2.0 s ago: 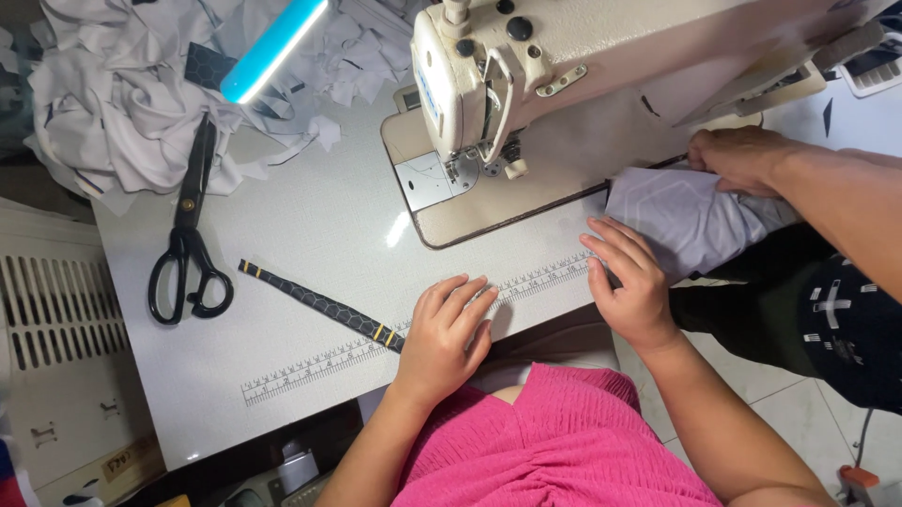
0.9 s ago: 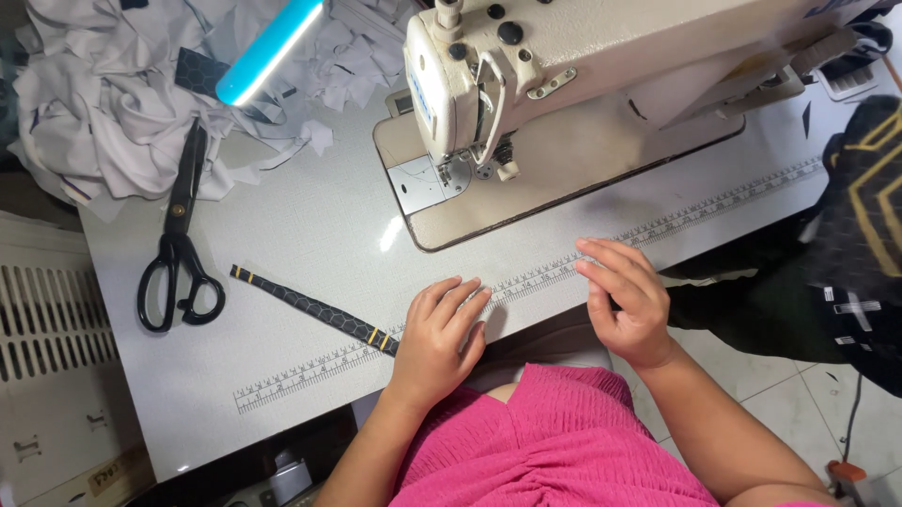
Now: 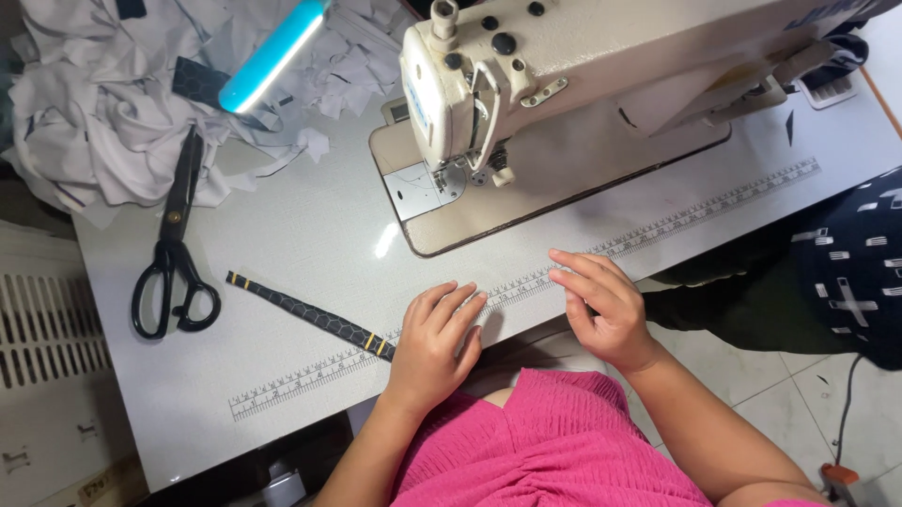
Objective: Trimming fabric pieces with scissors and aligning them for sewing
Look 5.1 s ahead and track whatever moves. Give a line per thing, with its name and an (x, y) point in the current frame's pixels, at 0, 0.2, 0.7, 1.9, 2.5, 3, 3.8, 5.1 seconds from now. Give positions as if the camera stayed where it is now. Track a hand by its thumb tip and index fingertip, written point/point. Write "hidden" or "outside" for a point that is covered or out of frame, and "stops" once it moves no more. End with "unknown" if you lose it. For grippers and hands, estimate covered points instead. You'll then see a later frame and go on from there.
black and yellow hexagon-print fabric panel: (684, 221) (684, 221) (684, 221) (684, 221) (792, 234) (650, 264) (613, 234) (376, 389)
black rectangular fabric piece with white interfacing: hidden hidden hidden hidden hidden (694, 198) (649, 198) (400, 290)
left hand: (477, 327)/(485, 296) (477, 327)/(484, 295) (474, 326)/(484, 296) (474, 334)/(481, 305) (469, 335)/(475, 309) (467, 332)/(476, 307) (563, 212)/(542, 162) (367, 389)/(367, 366)
right hand: (569, 284)/(547, 275) (563, 284)/(541, 275) (567, 284)/(546, 275) outside (752, 201)/(801, 165) (680, 155)/(648, 133) (566, 156)/(562, 119) (457, 289)/(449, 271)

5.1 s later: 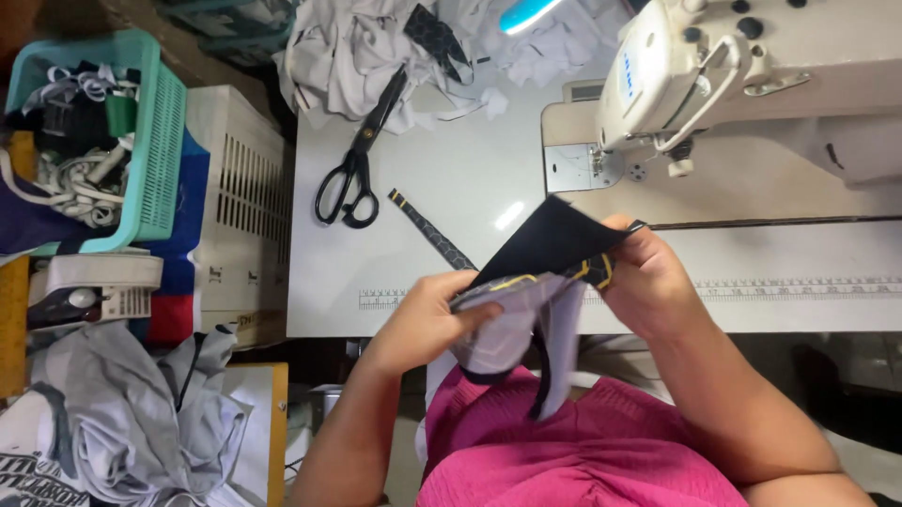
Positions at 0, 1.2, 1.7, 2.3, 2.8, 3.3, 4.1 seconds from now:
black and yellow hexagon-print fabric panel: (514, 310) (504, 282) (485, 313) (477, 239) (414, 156) (491, 225) (495, 246)
black rectangular fabric piece with white interfacing: (550, 242) (569, 263) (767, 190) (760, 207) (760, 207) (760, 207) (768, 197)
left hand: (491, 317)/(496, 299) (437, 256)/(496, 219) (438, 290)/(455, 269) (463, 205)/(484, 194) (306, 130)/(319, 123) (496, 350)/(509, 329) (524, 201)/(517, 193)
right hand: (595, 265)/(594, 245) (651, 313)/(595, 280) (710, 271)/(759, 212) (505, 293)/(540, 191) (513, 105)/(497, 98) (563, 247)/(546, 243) (751, 253)/(771, 214)

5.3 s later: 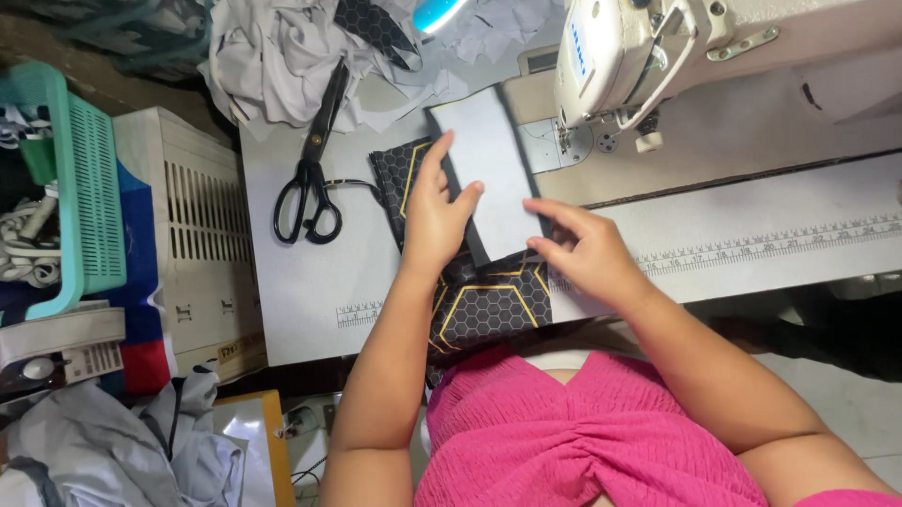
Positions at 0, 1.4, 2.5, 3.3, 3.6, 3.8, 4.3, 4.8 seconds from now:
black and yellow hexagon-print fabric panel: (472, 275) (464, 254) (482, 250) (482, 250) (481, 247) (482, 246) (493, 246) (493, 246)
black rectangular fabric piece with white interfacing: (488, 175) (628, 226) (575, 243) (670, 222) stops
left hand: (477, 184)/(445, 130) (506, 240)/(488, 190) (521, 235)/(509, 187) (523, 234)/(511, 184) (533, 242)/(523, 189) (532, 237)/(522, 184) (523, 247)/(509, 193) (498, 251)/(488, 201)
right hand: (532, 244)/(529, 205) (646, 284)/(648, 229) (602, 294)/(594, 241) (643, 304)/(650, 275) (590, 330)/(579, 312) (586, 331)/(568, 316) (652, 326)/(641, 274) (625, 239)/(596, 204)

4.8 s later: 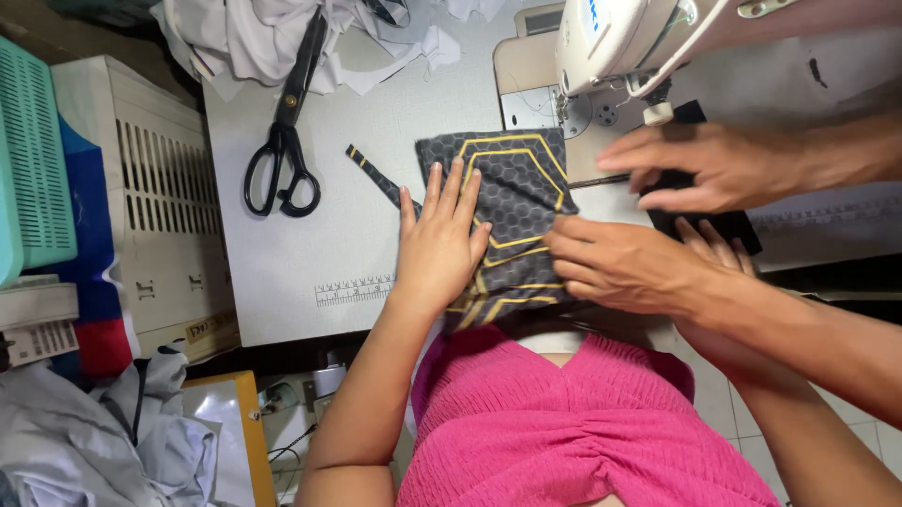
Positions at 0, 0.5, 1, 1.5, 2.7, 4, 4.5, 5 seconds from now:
black and yellow hexagon-print fabric panel: (500, 225) (500, 225) (500, 225) (500, 225) (664, 207) (644, 210) (652, 200) (653, 198)
narrow black fabric strip with yellow stripes: (381, 177) (383, 208) (391, 173) (345, 92) (366, 133) stops
left hand: (487, 228)/(478, 174) (481, 227)/(463, 176) (439, 183)/(433, 123) (418, 133)/(413, 64) (663, 221)/(681, 207) (705, 210)/(721, 147) (704, 193)/(712, 133) (705, 193)/(711, 128)
right hand: (622, 218)/(593, 180) (649, 266)/(599, 297) (646, 225)/(662, 240) (639, 148)/(673, 178) (746, 166)/(701, 145) (728, 274)/(724, 257) (735, 271)/(727, 258) (737, 270)/(727, 257)

